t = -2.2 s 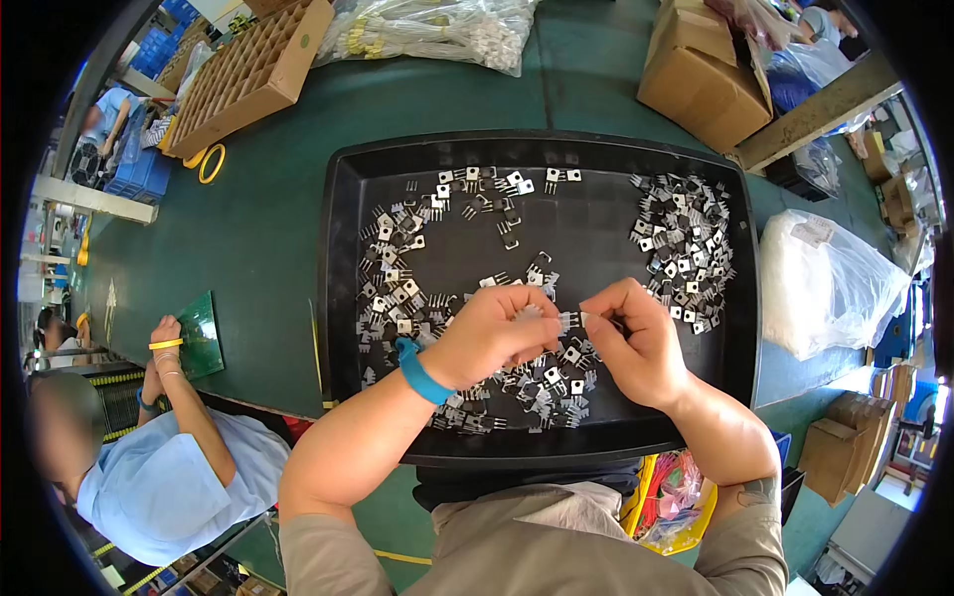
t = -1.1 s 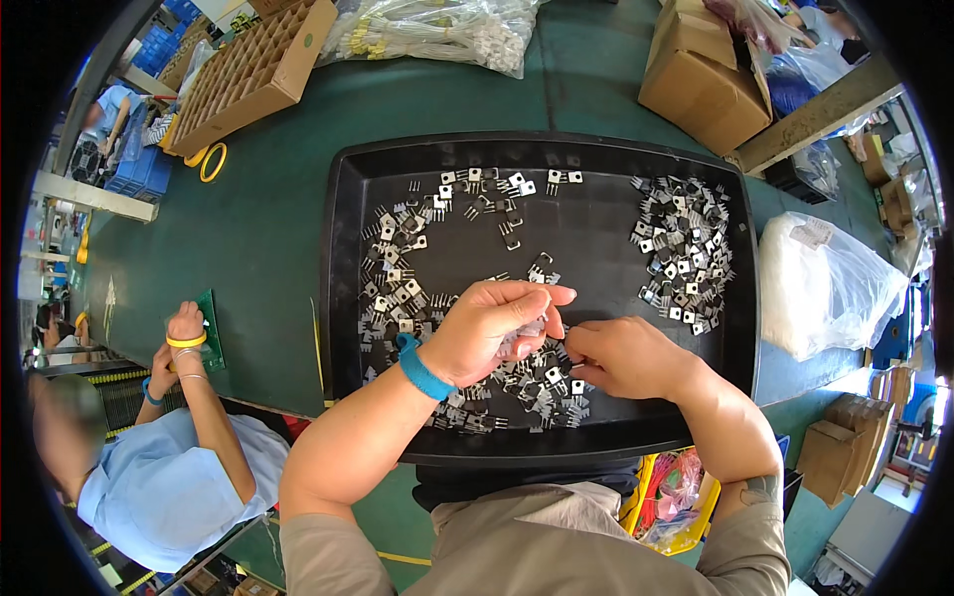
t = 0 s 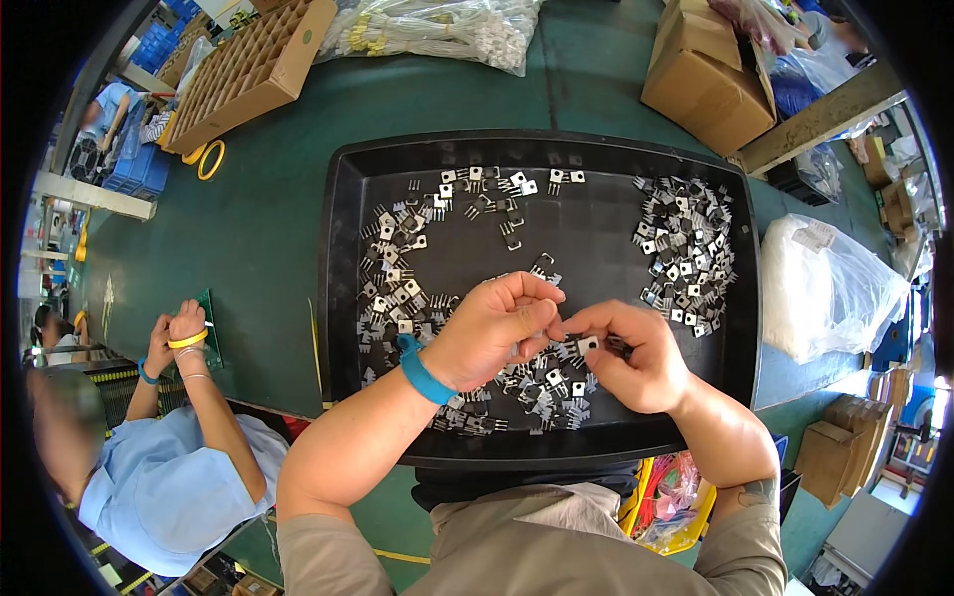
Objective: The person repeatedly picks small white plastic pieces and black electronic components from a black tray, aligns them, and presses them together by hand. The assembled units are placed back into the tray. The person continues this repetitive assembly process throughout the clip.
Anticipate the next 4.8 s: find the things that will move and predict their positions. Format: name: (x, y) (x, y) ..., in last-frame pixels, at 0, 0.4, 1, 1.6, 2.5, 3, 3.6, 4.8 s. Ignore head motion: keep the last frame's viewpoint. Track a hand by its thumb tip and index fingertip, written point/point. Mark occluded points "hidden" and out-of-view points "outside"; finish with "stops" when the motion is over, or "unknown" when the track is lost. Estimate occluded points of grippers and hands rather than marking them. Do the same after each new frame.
bunch of small white plastic pieces: (522, 343) (526, 344) (533, 336) (531, 340) (521, 327) (524, 317) hidden (526, 326)
black three-legged electronic component: (584, 346) (589, 346) (585, 317) (586, 316) hidden hidden hidden hidden
black three-legged electronic component: hidden hidden hidden hidden hidden hidden (593, 315) (575, 333)
left hand: (548, 306)/(560, 300) (550, 307)/(562, 309) (544, 298)/(564, 319) (549, 308)/(557, 325) (538, 304)/(551, 302) (539, 305)/(553, 298) (557, 320)/(565, 329) (557, 335)/(555, 339)
right hand: (596, 350)/(576, 328) (598, 348)/(576, 322) (586, 330)/(589, 311) (589, 328)/(588, 310) (594, 312)/(589, 303) (580, 357)/(581, 343) (599, 325)/(599, 309) (586, 336)/(580, 326)

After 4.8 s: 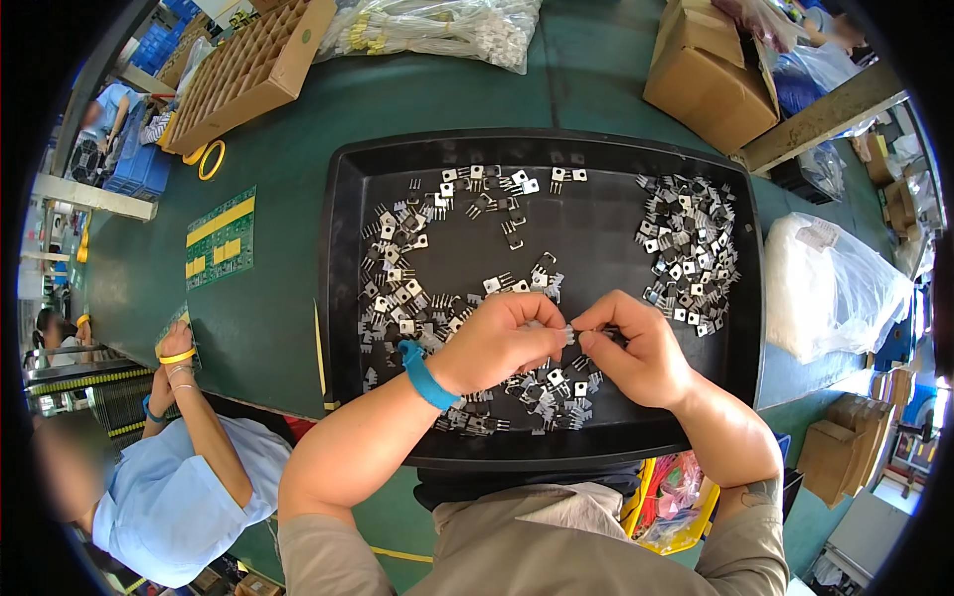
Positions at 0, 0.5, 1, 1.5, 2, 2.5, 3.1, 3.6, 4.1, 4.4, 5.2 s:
black three-legged electronic component: hidden hidden hidden (556, 384) (581, 320) (575, 326) (580, 319) hidden hidden hidden hidden
left hand: (560, 336)/(558, 340) (540, 324)/(558, 310) (541, 304)/(556, 300) (553, 318)/(558, 310) (567, 334)/(567, 327) (567, 335)/(568, 326) (563, 331)/(560, 332) (543, 314)/(557, 323) (538, 293)/(561, 285) (540, 300)/(562, 292) (563, 326)/(568, 326)
right hand: (589, 337)/(583, 326) (609, 299)/(607, 302) (564, 400)/(570, 382) (575, 389)/(562, 378) (600, 328)/(587, 315) (594, 333)/(580, 323) (591, 319)/(581, 310) (591, 303)/(594, 307) (549, 402)/(539, 394) (561, 401)/(566, 386) (594, 331)/(589, 317)

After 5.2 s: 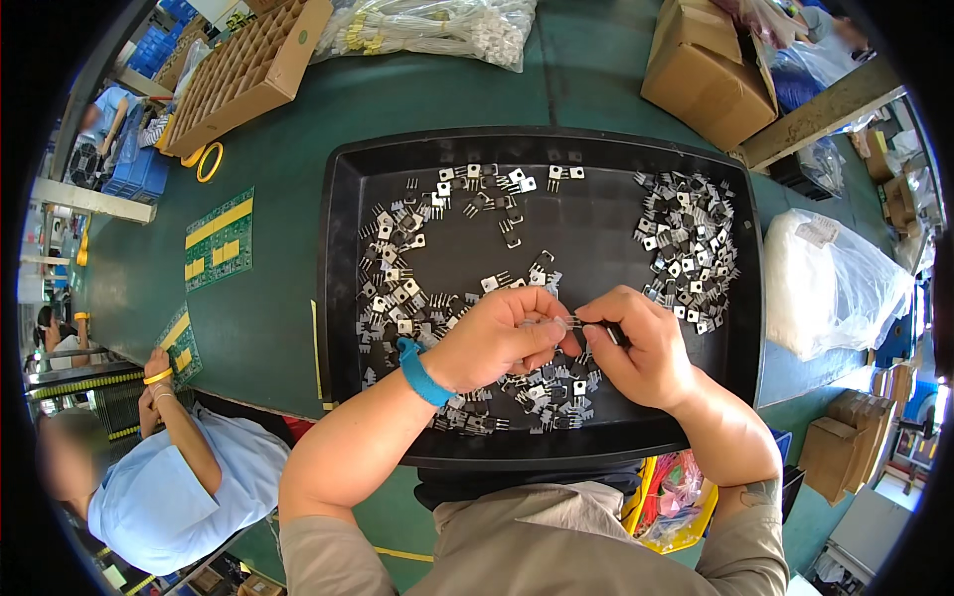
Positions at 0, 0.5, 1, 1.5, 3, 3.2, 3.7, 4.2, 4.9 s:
left hand: (562, 325)/(566, 325) (558, 330)/(559, 330) (555, 339)/(555, 339) (534, 303)/(561, 306) (561, 337)/(560, 332) (563, 338)/(560, 332) (562, 339)/(563, 332) (561, 338)/(556, 341) (551, 314)/(568, 303)
right hand: (592, 330)/(587, 315) (595, 323)/(593, 309) (577, 329)/(573, 320) (575, 332)/(580, 328) (587, 328)/(581, 313) (584, 328)/(578, 313) (581, 335)/(572, 320) (575, 328)/(574, 318) (571, 371)/(572, 351)

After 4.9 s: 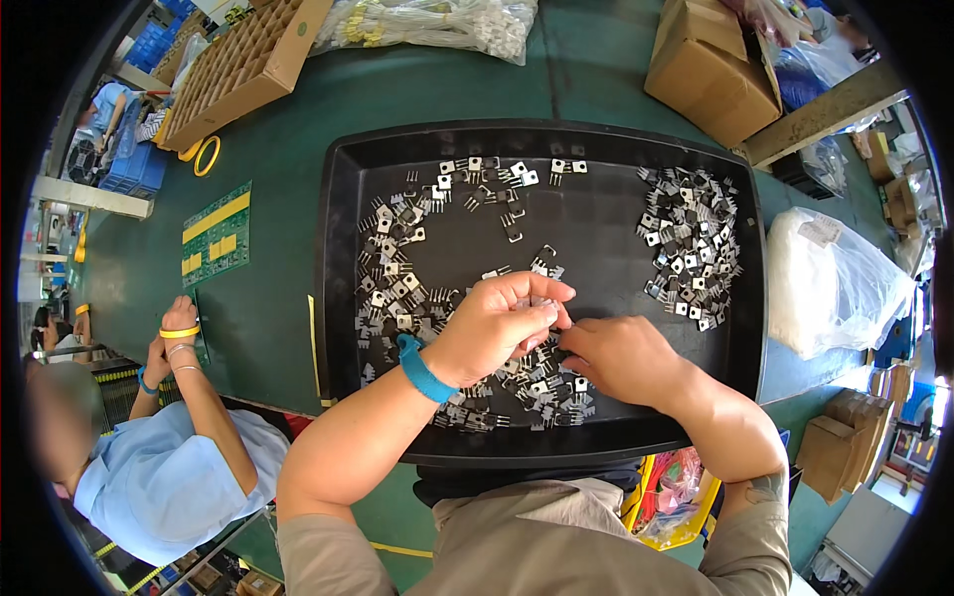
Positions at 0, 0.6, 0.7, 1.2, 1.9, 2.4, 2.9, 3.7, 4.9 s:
black three-legged electronic component: hidden hidden (572, 365) (595, 310) (589, 316) (585, 315) (583, 324) hidden hidden
left hand: (553, 310)/(571, 299) (550, 303)/(555, 301) (547, 302)/(554, 299) (563, 316)/(572, 319) (565, 328)/(576, 331) (558, 317)/(565, 318) (567, 330)/(561, 337) (545, 291)/(564, 280) (544, 289)/(555, 292)
right hand: (572, 368)/(574, 347) (567, 389)/(575, 370) (573, 374)/(577, 356) (606, 317)/(597, 298) (593, 327)/(593, 307) (595, 320)/(594, 302) (597, 282)/(589, 295) (631, 296)/(634, 267) (597, 348)/(584, 337)

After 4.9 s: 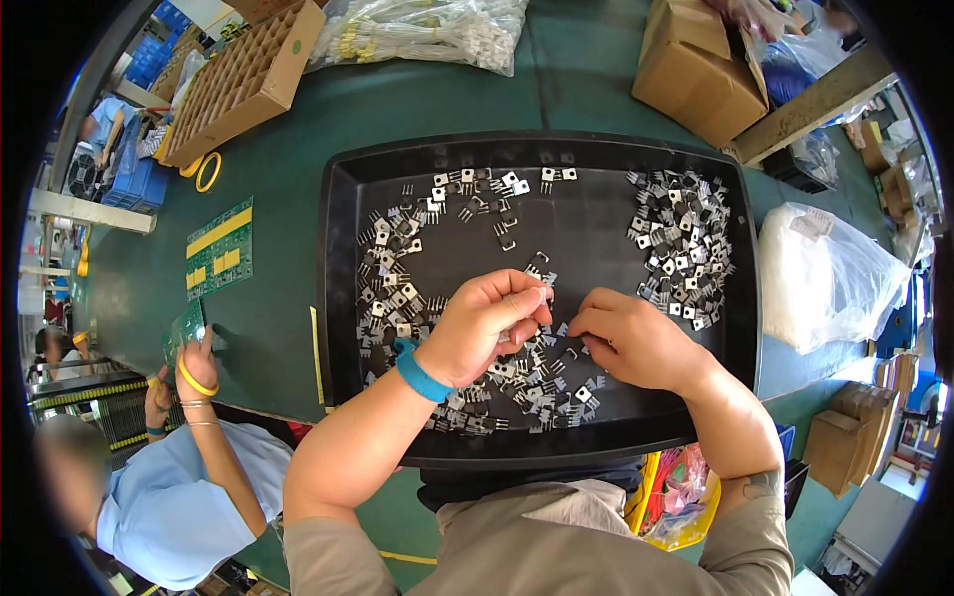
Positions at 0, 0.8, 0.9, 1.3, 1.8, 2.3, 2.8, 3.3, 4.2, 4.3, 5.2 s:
left hand: (537, 294)/(547, 297) (539, 302)/(552, 311) (541, 303)/(553, 313) (543, 305)/(556, 316) (544, 308)/(555, 318) (548, 321)/(549, 329) (533, 307)/(545, 306) (519, 280)/(537, 270) (559, 331)/(565, 301) (560, 333)/(565, 300) (553, 334)/(550, 339)
right hand: (591, 350)/(577, 340) (584, 319)/(581, 301) (582, 321)/(581, 304) (577, 325)/(579, 307) (580, 326)/(582, 309) (577, 327)/(573, 313) (591, 299)/(579, 295) (534, 377)/(538, 354) (590, 325)/(587, 307) (586, 327)/(584, 310) (570, 331)/(567, 315)

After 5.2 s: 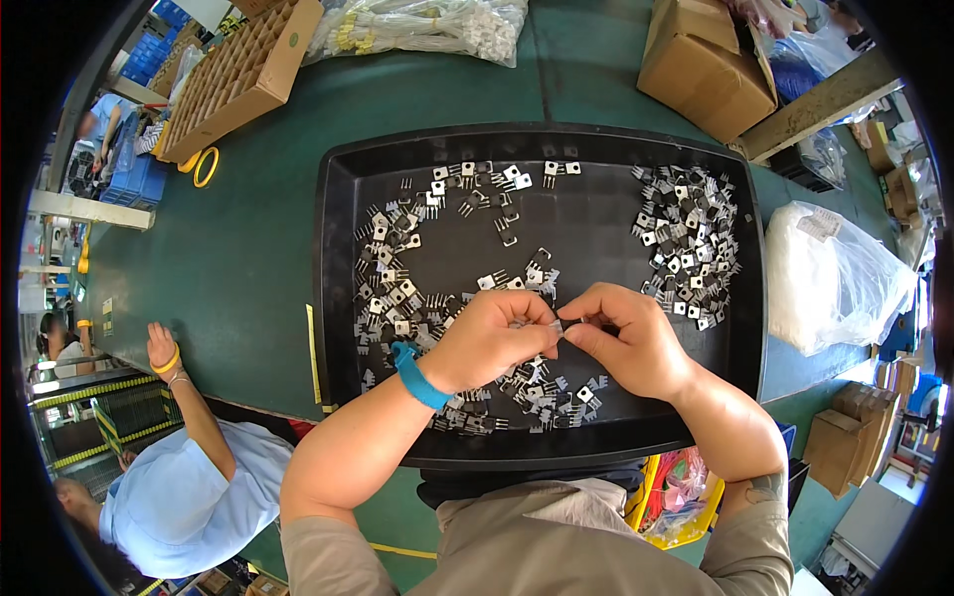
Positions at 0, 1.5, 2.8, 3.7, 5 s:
left hand: (555, 334)/(552, 339) (544, 318)/(556, 324) (550, 303)/(564, 325) (551, 311)/(564, 324) (540, 300)/(557, 288)
right hand: (572, 331)/(570, 315) (575, 386)/(571, 378) (585, 336)/(588, 316) (584, 331)/(587, 312) (556, 395)/(558, 375)

